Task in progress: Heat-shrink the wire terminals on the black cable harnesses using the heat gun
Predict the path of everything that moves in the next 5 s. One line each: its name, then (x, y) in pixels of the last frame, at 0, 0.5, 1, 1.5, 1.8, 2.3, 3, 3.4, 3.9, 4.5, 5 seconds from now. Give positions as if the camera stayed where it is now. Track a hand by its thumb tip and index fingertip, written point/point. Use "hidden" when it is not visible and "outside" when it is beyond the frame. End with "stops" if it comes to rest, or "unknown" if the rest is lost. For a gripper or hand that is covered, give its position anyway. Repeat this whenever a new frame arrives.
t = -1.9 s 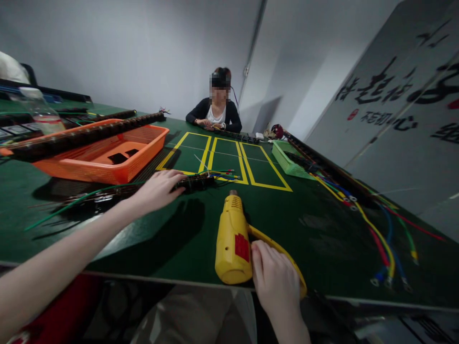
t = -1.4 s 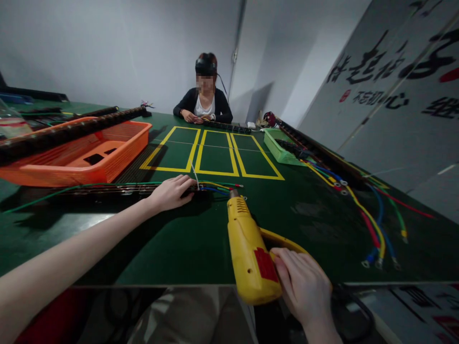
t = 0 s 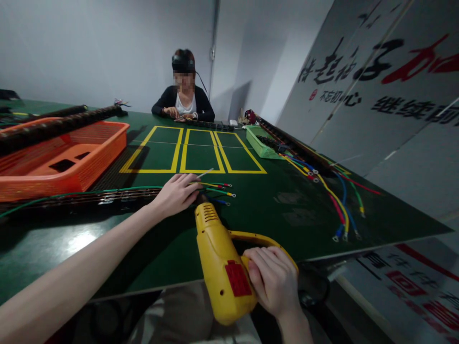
yellow heat gun: (220, 260) (241, 255) (226, 232) (217, 230) (198, 235) (205, 236) (219, 241) (202, 242) (222, 242) (225, 241) (206, 242)
black cable harness with colored wires: (111, 201) (106, 198) (102, 199) (102, 198) (99, 200) (96, 200) (102, 198) (103, 198) (102, 197) stops
left hand: (198, 191)/(204, 187) (195, 189)/(198, 186) (195, 185)/(195, 184) (192, 183)/(193, 182) (192, 183)/(193, 184) (189, 183)/(191, 184) (189, 186)/(191, 186) (191, 187)/(191, 185) (194, 188)/(187, 186) (194, 187)/(187, 187) (190, 188)/(188, 187)
right hand: (254, 261)/(243, 259) (275, 253)/(264, 254) (250, 234)/(245, 235) (200, 281)/(228, 212) (179, 287)/(210, 218) (185, 288)/(214, 218) (251, 245)/(250, 248) (236, 249)/(235, 249) (258, 245)/(256, 247) (263, 248)/(258, 246) (243, 251)/(240, 248)

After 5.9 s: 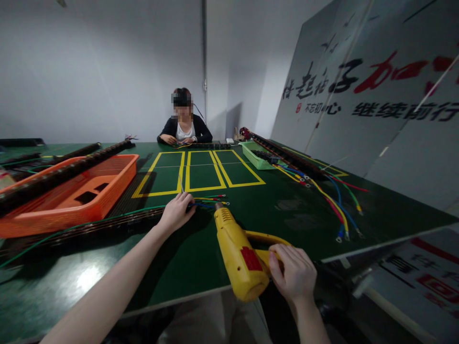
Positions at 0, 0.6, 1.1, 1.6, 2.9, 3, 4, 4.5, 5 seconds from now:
yellow heat gun: (237, 252) (239, 252) (214, 257) (219, 258) (218, 256) (208, 257) (240, 254) (226, 253) (204, 255)
right hand: (272, 251)/(268, 253) (273, 251)/(270, 255) (250, 258)/(246, 258) (253, 256)/(252, 259) (248, 255)/(244, 259) (242, 256)/(238, 261) (268, 256)/(265, 251) (221, 316)/(233, 234) (191, 317)/(211, 238)

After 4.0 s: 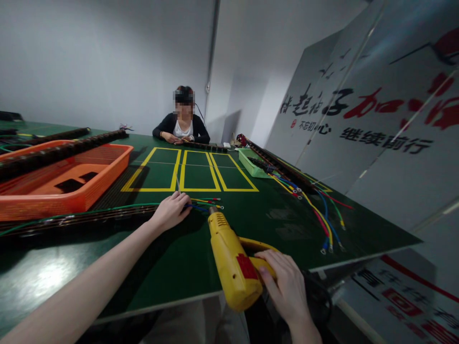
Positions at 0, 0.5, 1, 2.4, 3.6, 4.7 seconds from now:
yellow heat gun: (232, 260) (219, 258) (197, 259) (211, 261) (221, 258) (187, 259)
right hand: (260, 263)/(257, 258) (209, 324)/(228, 239) (178, 324)/(205, 241) (197, 330)/(217, 238) (210, 320)/(228, 237) (161, 332)/(197, 238)

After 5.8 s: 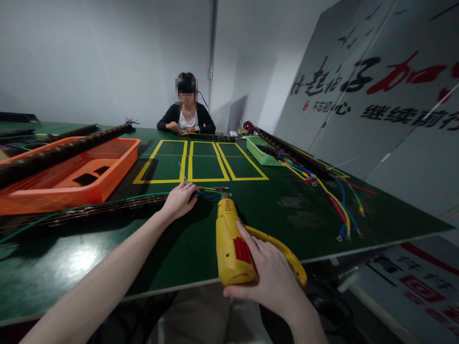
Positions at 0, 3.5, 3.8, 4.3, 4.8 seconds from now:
yellow heat gun: (232, 241) (211, 245) (213, 243) (227, 245) (203, 243)
right hand: (227, 296)/(241, 221) (234, 259)/(232, 225) (205, 295)/(222, 224) (221, 298)/(237, 224) (194, 303)/(213, 217)

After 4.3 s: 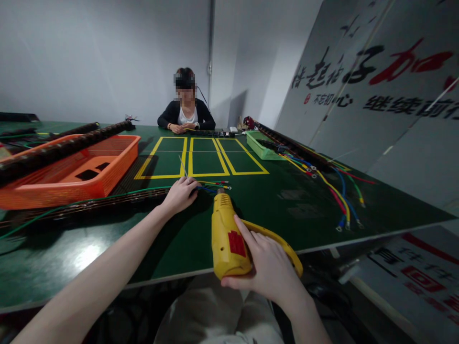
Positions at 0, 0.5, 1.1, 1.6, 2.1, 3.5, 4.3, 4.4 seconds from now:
yellow heat gun: (228, 235) (204, 233) (223, 233) (229, 231) (198, 233) (209, 231) (210, 233) (215, 232)
right hand: (222, 285)/(238, 215) (196, 288)/(214, 208) (218, 288)/(230, 212) (222, 277)/(237, 213) (186, 288)/(207, 214) (195, 287)/(219, 213) (198, 286)/(219, 215) (203, 285)/(224, 215)

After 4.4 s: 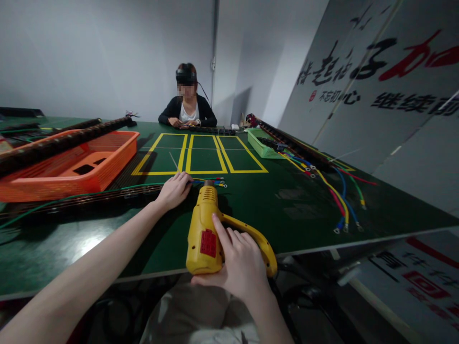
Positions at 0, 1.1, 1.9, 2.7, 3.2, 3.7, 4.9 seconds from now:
yellow heat gun: (205, 230) (182, 228) (215, 225) (220, 224) (221, 224) (220, 224) (203, 235)
left hand: (191, 184)/(193, 182) (190, 186)/(193, 181) (191, 185)/(194, 183) (195, 183)/(195, 186) (196, 184)/(196, 187) (205, 183)/(204, 185) (202, 170)/(204, 183)
right hand: (190, 283)/(216, 213) (162, 284)/(196, 212) (200, 273)/(225, 210) (206, 268)/(231, 211) (206, 267)/(232, 211) (206, 269)/(232, 211) (190, 286)/(213, 216)

